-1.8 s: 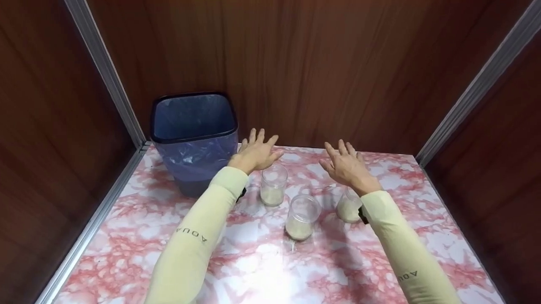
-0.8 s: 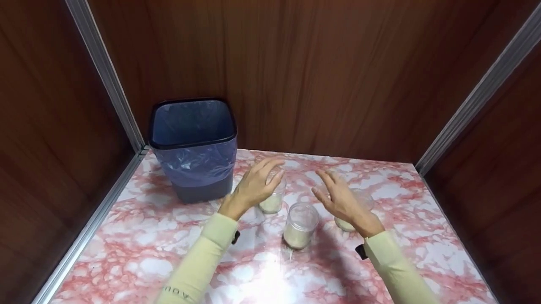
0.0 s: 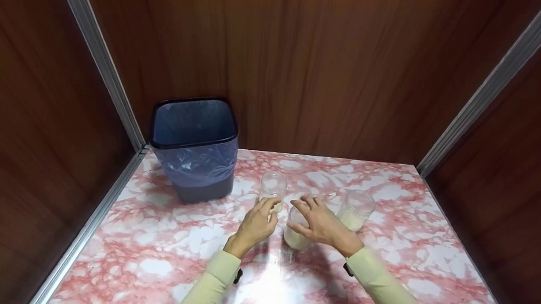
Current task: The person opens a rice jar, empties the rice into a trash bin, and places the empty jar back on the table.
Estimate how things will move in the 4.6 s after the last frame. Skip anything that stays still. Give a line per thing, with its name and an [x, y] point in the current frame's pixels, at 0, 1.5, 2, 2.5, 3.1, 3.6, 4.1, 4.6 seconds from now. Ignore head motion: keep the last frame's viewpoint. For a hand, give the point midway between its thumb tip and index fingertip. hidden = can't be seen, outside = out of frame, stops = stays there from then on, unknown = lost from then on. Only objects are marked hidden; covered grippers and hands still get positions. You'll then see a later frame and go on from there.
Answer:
clear screw lid: [303, 215] [304, 208] [303, 212] [307, 212] [309, 219] [310, 212] stops
left hand: [283, 204] [299, 218] [297, 220] [298, 220] [298, 223] [300, 218] stops
right hand: [294, 210] [296, 201] [296, 206] [298, 198] [300, 219] [305, 197] [304, 207] [307, 198]

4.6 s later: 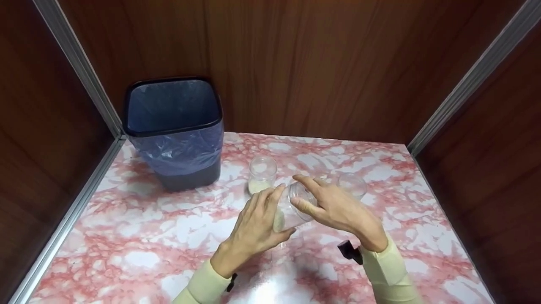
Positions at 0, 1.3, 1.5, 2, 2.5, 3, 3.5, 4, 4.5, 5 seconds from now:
clear plastic rice jar: [287, 210] [267, 196] [253, 189] [233, 167] [197, 140] [174, 117] [165, 105] [158, 100] [154, 96] [152, 99]
clear screw lid: [304, 199] [358, 195] [370, 204] [385, 214] [391, 219] [395, 226] [396, 230] [396, 231] [397, 230] hidden
left hand: [293, 205] [270, 195] [257, 188] [236, 165] [200, 139] [177, 117] [170, 103] [166, 97] [161, 95] [154, 97]
right hand: [297, 186] [361, 190] [373, 195] [384, 202] [388, 209] [391, 218] [390, 223] [390, 225] [393, 221] [381, 212]

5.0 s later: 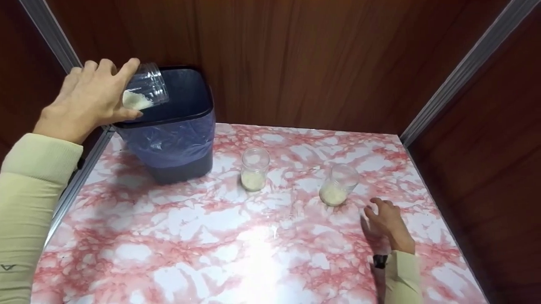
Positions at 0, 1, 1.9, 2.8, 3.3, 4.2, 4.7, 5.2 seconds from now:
left hand: [141, 87] [143, 93] [138, 92] [140, 92] [144, 88] [155, 89] [164, 99] [163, 102]
right hand: [373, 202] [371, 206] [377, 211] [379, 211] [379, 212] [378, 215] stops

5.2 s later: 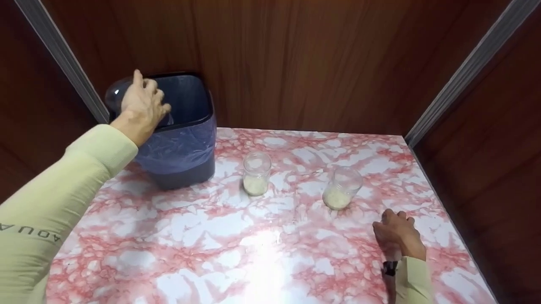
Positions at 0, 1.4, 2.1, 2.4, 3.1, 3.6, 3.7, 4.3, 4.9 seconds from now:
clear plastic rice jar: [139, 102] [133, 102] [155, 97] [167, 99] [198, 119] [211, 144] [214, 150] [222, 188] [218, 206]
left hand: [163, 108] [154, 106] [163, 92] [171, 97] [200, 121] [213, 145] [216, 152] [225, 188] [219, 203]
right hand: [382, 220] [381, 218] [382, 218] [382, 218] [383, 217] [383, 216] [383, 213] [384, 197] [374, 182]

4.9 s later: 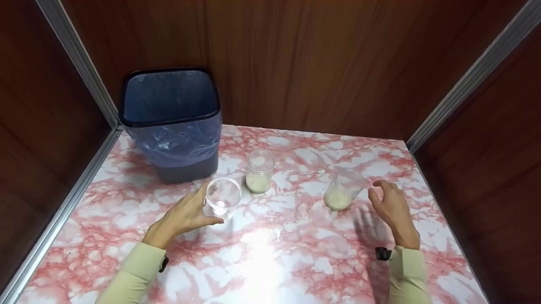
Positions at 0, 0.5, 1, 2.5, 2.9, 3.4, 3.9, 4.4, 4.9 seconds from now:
clear plastic rice jar: [344, 189] [344, 189] [341, 190] [339, 191] [328, 188] [309, 188] [298, 193] [293, 196] [290, 200]
clear screw lid: [350, 178] [350, 178] [349, 179] [348, 178] [341, 174] [325, 175] [311, 180] [309, 184] [305, 189]
left hand: [222, 198] [217, 206] [214, 205] [237, 173] [262, 184] [295, 195] [303, 194] [297, 195] [293, 199]
right hand: [376, 184] [358, 176] [346, 172] [341, 172] [332, 168] [317, 169] [301, 176] [299, 173] [295, 187]

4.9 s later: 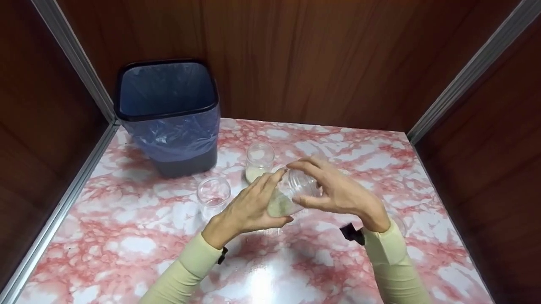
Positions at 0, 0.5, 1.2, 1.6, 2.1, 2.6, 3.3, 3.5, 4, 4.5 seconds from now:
clear plastic rice jar: [290, 193] [287, 193] [284, 197] [283, 198] [279, 196] [267, 183] [225, 148] [214, 142] [201, 133] [183, 124]
clear screw lid: [305, 182] [305, 183] [301, 188] [301, 189] [297, 187] [312, 170] [348, 177] [355, 180] [362, 186] [364, 193]
left hand: [293, 192] [291, 191] [287, 196] [287, 196] [283, 195] [270, 183] [228, 147] [218, 142] [204, 133] [186, 124]
right hand: [295, 180] [298, 166] [297, 173] [292, 174] [291, 186] [311, 166] [342, 169] [350, 173] [359, 180] [361, 188]

